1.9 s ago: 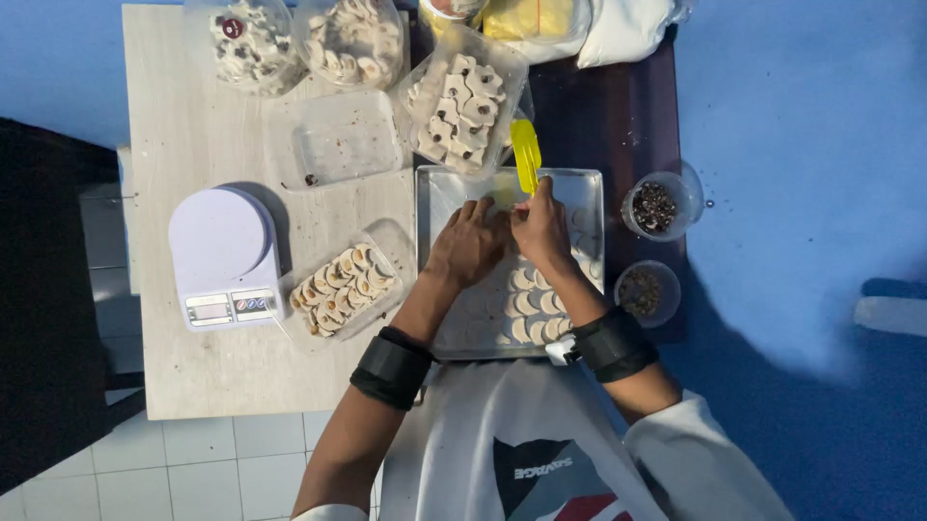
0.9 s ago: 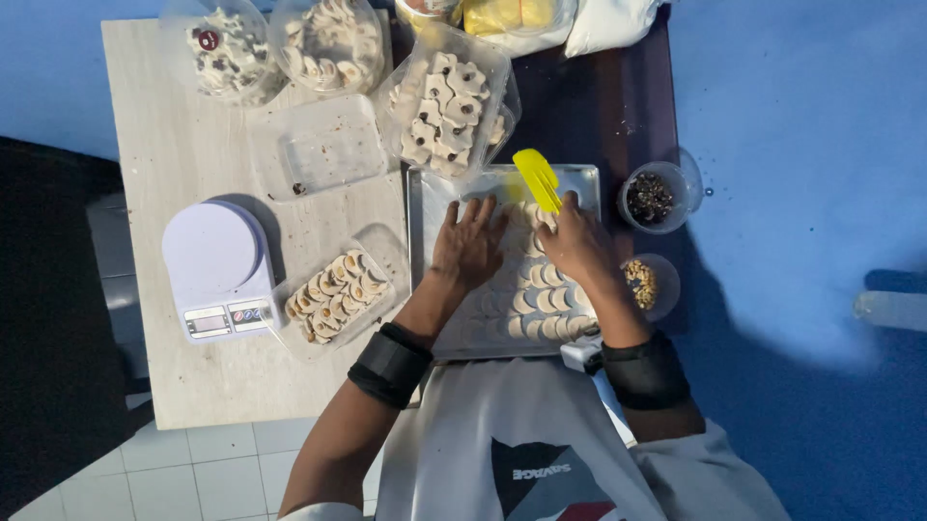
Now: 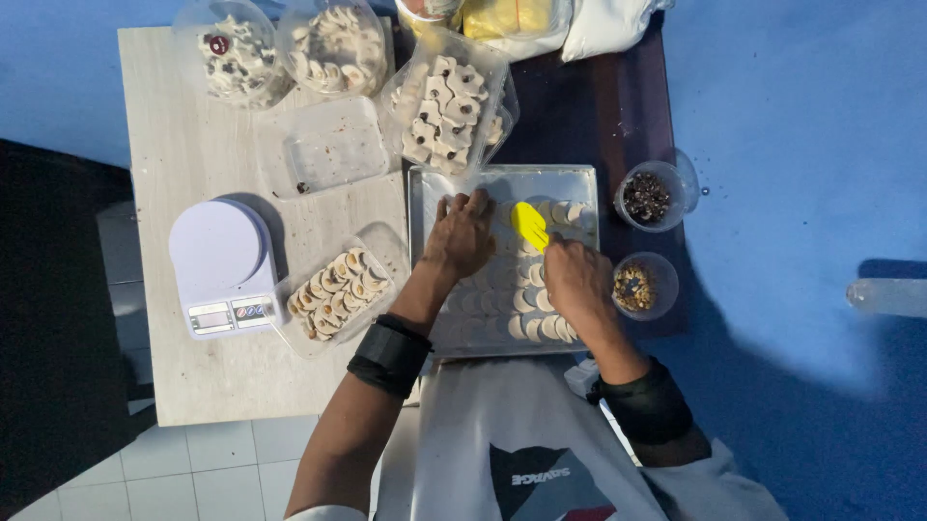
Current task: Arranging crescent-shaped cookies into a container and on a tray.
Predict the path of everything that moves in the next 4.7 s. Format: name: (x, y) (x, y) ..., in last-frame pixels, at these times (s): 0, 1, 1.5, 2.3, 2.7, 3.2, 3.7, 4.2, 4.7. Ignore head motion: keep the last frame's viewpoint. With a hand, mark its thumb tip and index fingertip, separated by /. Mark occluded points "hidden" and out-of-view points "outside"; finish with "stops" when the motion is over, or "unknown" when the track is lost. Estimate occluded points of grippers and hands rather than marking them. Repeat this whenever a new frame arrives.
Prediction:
yellow spatula: (533, 229) (512, 236) (517, 224) (498, 217) (403, 265) (342, 302) (336, 303) (359, 294) (539, 226)
crescent-shaped cookie: hidden hidden hidden (479, 192) (369, 250) (313, 312) hidden hidden hidden
left hand: (491, 242)/(490, 203) (481, 213)/(489, 198) (472, 215)/(474, 196) (465, 230)/(463, 198) (318, 281)/(325, 244) (302, 348)/(294, 306) (330, 342)/(315, 299) (335, 332)/(323, 299) (469, 278)/(474, 246)
right hand: (553, 262)/(553, 249) (528, 258)/(529, 243) (536, 249)/(535, 238) (515, 238)/(518, 226) (435, 278)/(435, 265) (361, 302)/(372, 290) (353, 300)/(368, 289) (379, 293)/(397, 284) (549, 250)/(570, 236)

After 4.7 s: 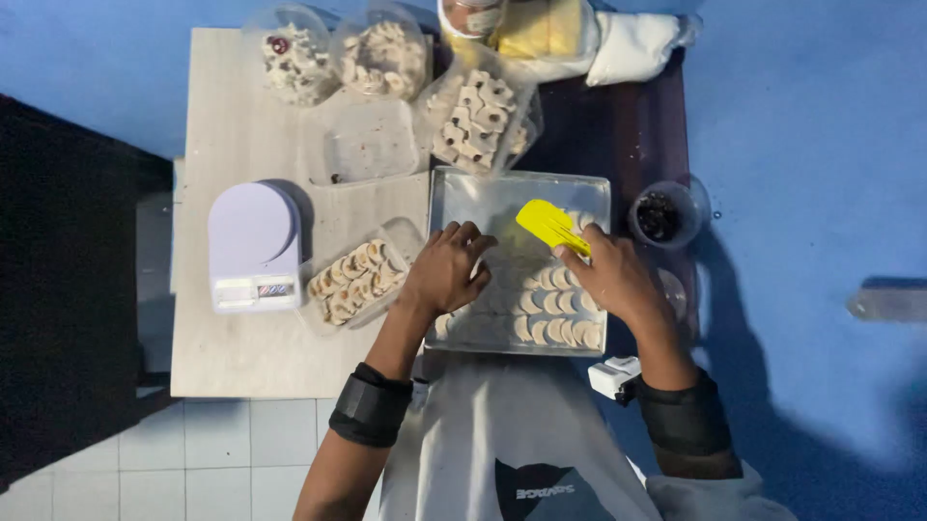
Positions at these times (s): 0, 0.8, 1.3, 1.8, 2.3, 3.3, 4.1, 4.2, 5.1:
yellow spatula: (553, 227) (652, 254) (647, 248) (652, 236) (565, 175) (562, 170) (610, 193) (632, 200) (587, 189)
left hand: (485, 271)/(491, 242) (601, 322)/(628, 290) (593, 315)/(619, 288) (577, 305)/(604, 271) (512, 266)/(524, 235) (518, 247)/(538, 214) (533, 265)/(537, 218) (536, 262)/(532, 215) (520, 221)/(525, 207)
right hand: (561, 249)/(582, 240) (626, 298)/(662, 268) (636, 282)/(653, 271) (641, 274)/(658, 269) (556, 224)/(573, 207) (554, 218)/(568, 200) (597, 241)/(613, 226) (613, 252)/(630, 232) (578, 233)/(593, 219)

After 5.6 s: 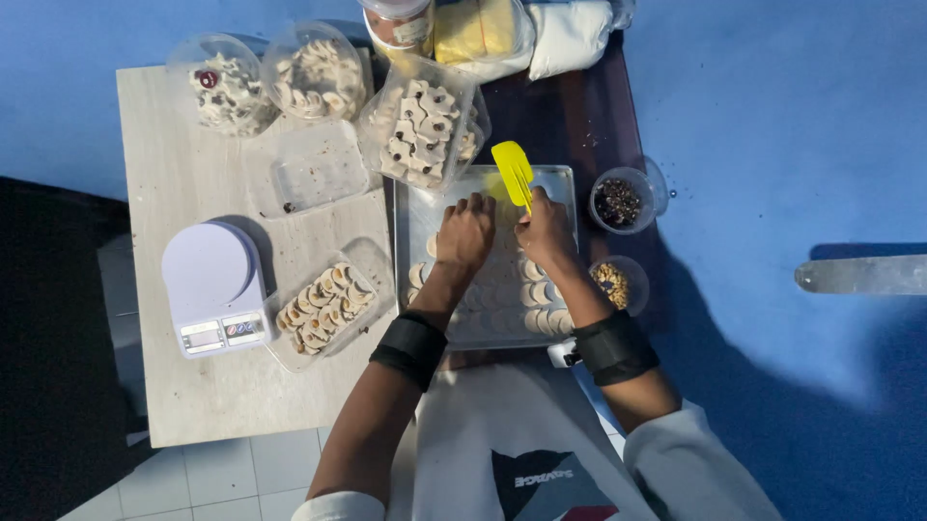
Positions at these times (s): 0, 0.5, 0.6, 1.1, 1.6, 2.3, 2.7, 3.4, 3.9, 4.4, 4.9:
yellow spatula: (514, 177) (522, 172) (519, 172) (524, 170) (533, 165) (629, 215) (547, 224) (508, 239) (506, 235) (501, 218) (443, 253)
left hand: (485, 219)/(485, 206) (490, 209)/(492, 202) (491, 210)/(492, 202) (484, 214)/(492, 202) (481, 231)/(498, 208) (486, 227)/(500, 205) (479, 223)/(488, 202) (479, 225)/(490, 199) (480, 222)/(486, 197) (472, 241)/(473, 191) (376, 282)/(388, 236)
right hand: (520, 222)/(528, 203) (527, 219)/(535, 198) (529, 217)/(535, 199) (530, 216)/(539, 199) (537, 212)/(548, 196) (621, 270)/(634, 246) (559, 251)/(571, 238) (524, 254)/(529, 266) (518, 255)/(517, 258) (513, 237)/(518, 240) (467, 271)/(478, 264)

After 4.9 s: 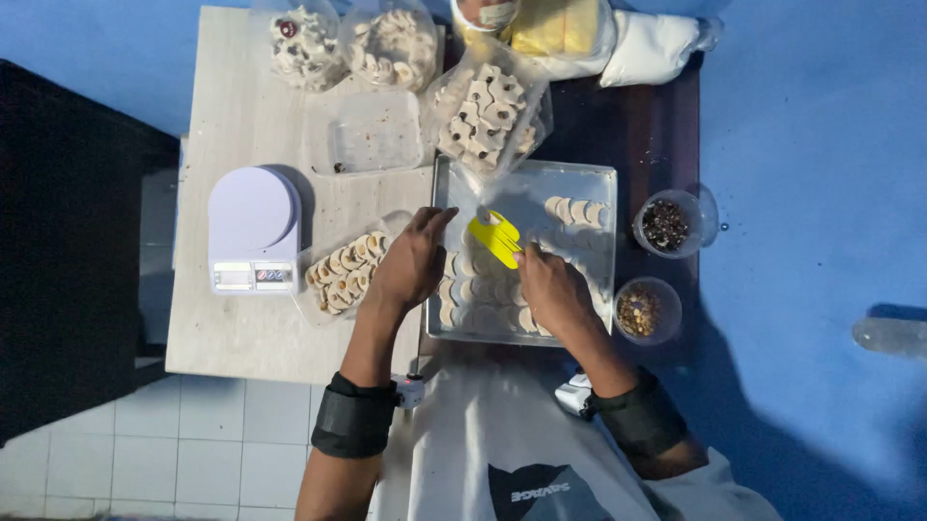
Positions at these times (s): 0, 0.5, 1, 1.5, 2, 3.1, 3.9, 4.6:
yellow spatula: (498, 239) (388, 281) (368, 273) (365, 278) (388, 279) (673, 337) (667, 331) (642, 298)
crescent-shaped cookie: (484, 216) (365, 264) hidden hidden hidden hidden hidden hidden
left hand: (432, 250)/(454, 208) (309, 303)/(314, 258) (328, 306)/(329, 260) (345, 301)/(343, 260) (353, 294)/(350, 255) (606, 335)/(634, 313) (622, 336)/(645, 306) (578, 296)/(600, 264)
right hand: (518, 262)/(529, 258) (411, 301)/(424, 296) (388, 291)/(398, 292) (379, 290)/(395, 297) (409, 293)/(428, 301) (689, 364)/(686, 363) (676, 352)/(685, 345) (657, 319)/(662, 311)

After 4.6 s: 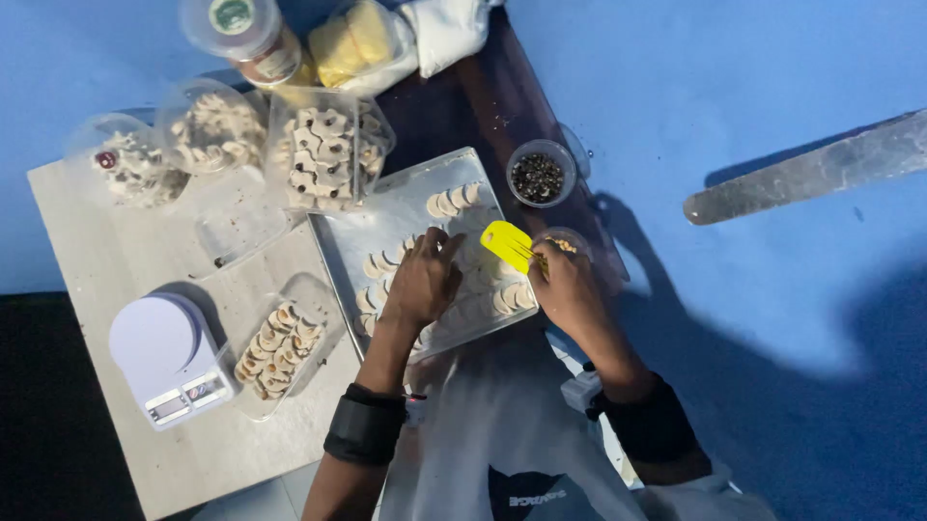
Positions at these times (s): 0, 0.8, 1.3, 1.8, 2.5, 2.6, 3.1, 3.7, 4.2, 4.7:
yellow spatula: (511, 247) (451, 215) (453, 209) (457, 210) (433, 238) (436, 233) (443, 212) (420, 208) (426, 193) (404, 227)
crescent-shaped cookie: hidden hidden hidden hidden hidden hidden hidden (417, 183) (414, 173) (384, 214)
left hand: (455, 274)/(460, 235) (418, 255)/(426, 203) (427, 248)/(426, 201) (426, 248)/(423, 197) (408, 227)/(414, 197) (410, 224)/(415, 193) (413, 209)/(418, 173) (352, 273)/(356, 235) (364, 276)/(366, 241) (337, 293)/(336, 253)
right hand: (531, 260)/(535, 250) (462, 237)/(463, 217) (466, 233)/(467, 209) (471, 233)/(475, 216) (439, 255)/(451, 254) (441, 252)/(451, 253) (452, 235)/(457, 231) (428, 231)/(437, 218) (431, 217)/(438, 213) (420, 252)/(420, 228)

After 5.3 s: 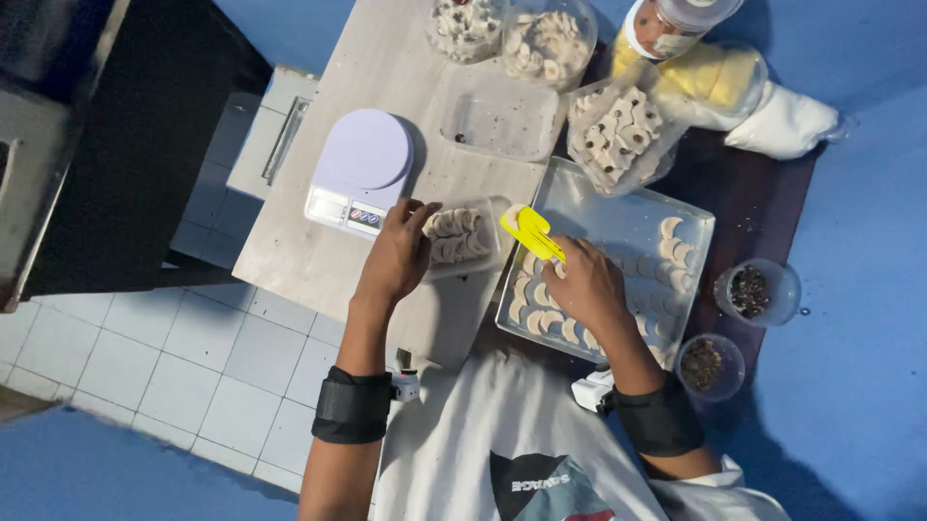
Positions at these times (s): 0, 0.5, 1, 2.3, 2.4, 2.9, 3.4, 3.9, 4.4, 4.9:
yellow spatula: (535, 234) (480, 234) (483, 238) (520, 247) (543, 250) (699, 319) (724, 332) (709, 321) (749, 236) (716, 187)
crescent-shaped cookie: (511, 216) (453, 223) hidden hidden hidden hidden hidden hidden hidden hidden
left hand: (420, 240)/(438, 205) (454, 272)/(465, 225) (465, 263)/(462, 219) (487, 255)/(496, 213) (512, 255)/(524, 217) (667, 313)/(704, 290) (706, 361)/(730, 345) (709, 350)/(724, 337) (680, 274)/(691, 254) (662, 261)/(664, 239)
right hand: (546, 263)/(553, 240) (491, 252)/(504, 240) (493, 258)/(505, 247) (529, 272)/(546, 262) (549, 278)/(568, 267) (703, 356)/(728, 341) (720, 374)/(749, 356) (712, 368)/(734, 342) (732, 276)/(748, 273) (701, 233)/(715, 222)

